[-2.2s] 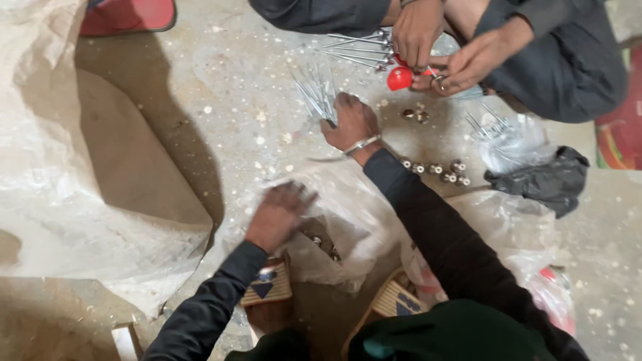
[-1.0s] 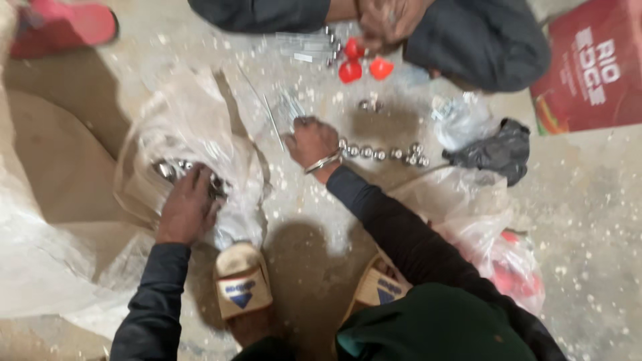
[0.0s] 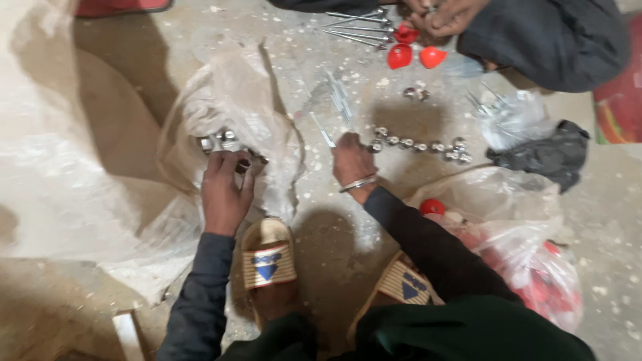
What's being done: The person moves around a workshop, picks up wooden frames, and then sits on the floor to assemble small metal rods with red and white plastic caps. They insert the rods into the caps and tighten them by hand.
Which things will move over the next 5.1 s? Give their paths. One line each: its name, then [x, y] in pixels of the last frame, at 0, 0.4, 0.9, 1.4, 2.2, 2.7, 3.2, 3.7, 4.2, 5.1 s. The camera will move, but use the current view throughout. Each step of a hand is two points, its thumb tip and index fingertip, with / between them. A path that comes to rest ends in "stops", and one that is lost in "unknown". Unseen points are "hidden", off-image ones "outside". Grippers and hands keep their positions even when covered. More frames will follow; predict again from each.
thin metal rod: hidden hidden [361, 153] [345, 185] [344, 187] [345, 189] [352, 193] [358, 196] [363, 192] [358, 181]
thin metal rod: [324, 131] [329, 145] [338, 147] stops
small chrome end cap: hidden hidden [255, 156] [315, 176] [321, 179] [325, 186] [334, 188] [339, 192] [350, 190] [336, 177]
left hand: [250, 173]/[247, 154] [264, 158]/[255, 140] [279, 162]/[273, 147] [310, 177]/[312, 169] [319, 183]/[314, 178] [331, 191]/[323, 184] [332, 197]/[316, 197] [340, 197]/[330, 192] [346, 194]/[338, 189] [333, 184]/[334, 161]
right hand: [328, 142]/[339, 134] [342, 156]/[348, 147] [367, 177]/[362, 163] [363, 194]/[356, 185] [349, 191]/[357, 201] [353, 188]/[354, 185] [355, 199]/[353, 199] [355, 195]/[355, 201] [362, 194]/[361, 191] [355, 183]/[355, 183]

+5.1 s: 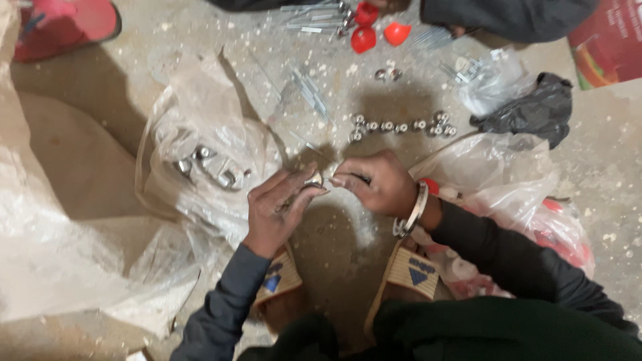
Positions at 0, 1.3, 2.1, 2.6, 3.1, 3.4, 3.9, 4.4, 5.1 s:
thin metal rod: [341, 180] [340, 188] [343, 196] [347, 204] [349, 215] [345, 208] [350, 214] [350, 217] [344, 220]
small chrome end cap: [317, 180] [319, 190] [324, 199] [326, 207] [334, 216] [324, 211] [336, 218] [335, 221] [327, 222]
left hand: [316, 188]/[312, 165] [322, 199]/[319, 176] [317, 210]/[322, 188] [329, 217]/[327, 192] [330, 227]/[333, 202] [327, 222]/[322, 202] [323, 224]/[333, 203] [340, 229]/[334, 209] [320, 232]/[323, 213]
right hand: [338, 182]/[338, 182] [348, 187]/[339, 182] [356, 198]/[349, 184] [343, 208]/[339, 206] [348, 222]/[353, 228] [348, 207]/[339, 195] [349, 223]/[352, 237] [365, 224]/[352, 208] [366, 234]/[335, 210]

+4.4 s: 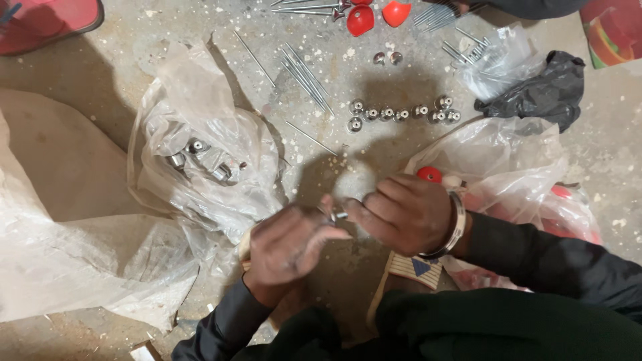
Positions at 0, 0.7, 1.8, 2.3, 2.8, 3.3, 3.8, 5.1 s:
thin metal rod: [349, 213] [343, 215] [346, 206] [351, 216] [349, 225] [348, 199] [346, 230] [327, 198]
small chrome end cap: [333, 217] [326, 217] [329, 209] [337, 223] [331, 229] [325, 204] [328, 236] [299, 227]
left hand: [339, 225]/[332, 205] [319, 228]/[321, 208] [328, 219]/[325, 212] [337, 234]/[331, 213] [342, 235]/[324, 222] [332, 210]/[326, 205] [340, 246]/[324, 222] [306, 220]/[310, 215]
right hand: [364, 219]/[351, 203] [366, 230]/[334, 205] [367, 203]/[355, 188] [360, 221]/[360, 222] [375, 228]/[359, 210] [367, 197]/[352, 182] [369, 236]/[356, 222] [382, 32]/[393, 4]

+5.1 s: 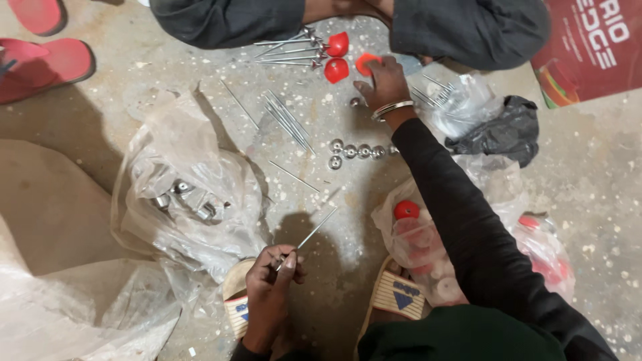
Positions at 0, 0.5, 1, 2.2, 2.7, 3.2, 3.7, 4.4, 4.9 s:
thin metal rod: [310, 235] [289, 245] [303, 274] [296, 212] [299, 221] [311, 222] [308, 221] [339, 214] [318, 226]
small chrome end cap: [282, 265] [263, 268] [271, 297] [268, 232] [269, 241] [278, 237] [276, 235] hidden hidden
orange-red plastic cap: [367, 64] [333, 67] [362, 95] stops
white plastic cap: hidden hidden hidden hidden [336, 202] [349, 195] [350, 199] [313, 225] [287, 232]
white plastic cap: hidden hidden hidden [309, 214] [318, 216] [329, 217] stops
left hand: [289, 257]/[293, 252] [272, 261]/[279, 252] [277, 289]/[285, 283] [278, 226]/[285, 221] [279, 234]/[286, 229] [285, 235]/[292, 226] [286, 235]/[293, 224] [327, 228]/[318, 206] [293, 228]/[297, 213]
right hand: [357, 79]/[365, 55] [316, 68]/[321, 62] unknown

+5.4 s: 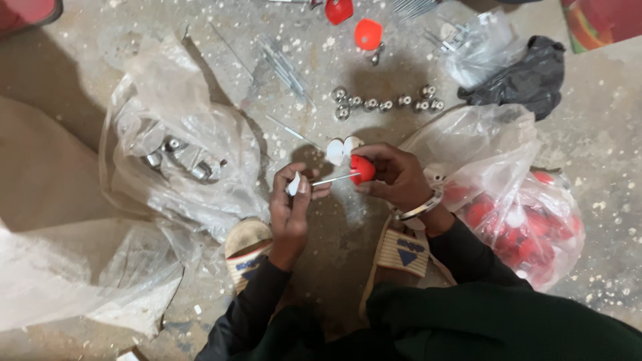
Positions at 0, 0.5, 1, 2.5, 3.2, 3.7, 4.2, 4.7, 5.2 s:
thin metal rod: [326, 180] [297, 176] [293, 164] [308, 181] hidden hidden hidden hidden hidden
white plastic cap: [294, 185] [264, 187] [267, 171] [280, 187] [315, 195] [316, 198] [312, 196] [311, 198] [314, 204]
white plastic cap: [353, 145] [353, 145] [347, 133] [300, 145] stops
red plastic cap: [362, 169] [362, 170] [356, 158] [362, 174] [334, 190] [329, 197] [325, 194] [325, 198] [326, 204]
left hand: [304, 183]/[304, 167] [271, 181]/[270, 164] [275, 164]/[275, 153] [289, 187]/[286, 170] [328, 199]/[317, 175] [322, 204]/[312, 171] [310, 197]/[305, 170] [314, 201]/[307, 168] [333, 206]/[316, 175]
right hand: [361, 188]/[359, 155] [350, 183]/[360, 155] [349, 136]/[349, 110] [360, 187]/[363, 152] [327, 208]/[334, 173] [337, 206]/[322, 178] [329, 215]/[317, 173] [330, 218]/[315, 177] [329, 214]/[314, 184]

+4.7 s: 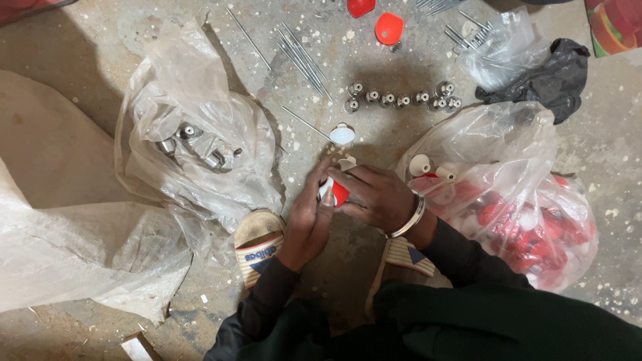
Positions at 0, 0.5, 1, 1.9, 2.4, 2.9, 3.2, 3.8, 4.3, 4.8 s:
white plastic cap: [326, 191] [328, 197] [290, 182] [280, 181] [284, 185] [281, 185] [280, 185] [282, 187] [284, 189] [287, 190]
red plastic cap: [339, 192] [339, 198] [301, 178] [294, 178] [298, 182] [296, 182] [294, 182] [297, 184] [299, 186] [303, 187]
chrome metal knob: [351, 104] [351, 104] [350, 109] [361, 166] [366, 174] [365, 170] [363, 169] [365, 171] [367, 173] [371, 173]
left hand: [330, 194]/[322, 161] [348, 201]/[332, 168] [304, 179]/[300, 162] [298, 181]/[288, 162] [303, 184]/[291, 164] [302, 186]/[290, 166] [302, 186]/[289, 166] [311, 190]/[292, 167] [314, 192]/[295, 168] [319, 195]/[298, 169]
right hand: [342, 212]/[331, 171] [343, 208]/[329, 177] [344, 119]/[347, 97] [355, 178]/[353, 152] [363, 176]/[350, 158] [365, 173]/[360, 162] [368, 178]/[358, 159] [367, 176]/[361, 161] [369, 176]/[363, 160] [377, 174]/[367, 162]

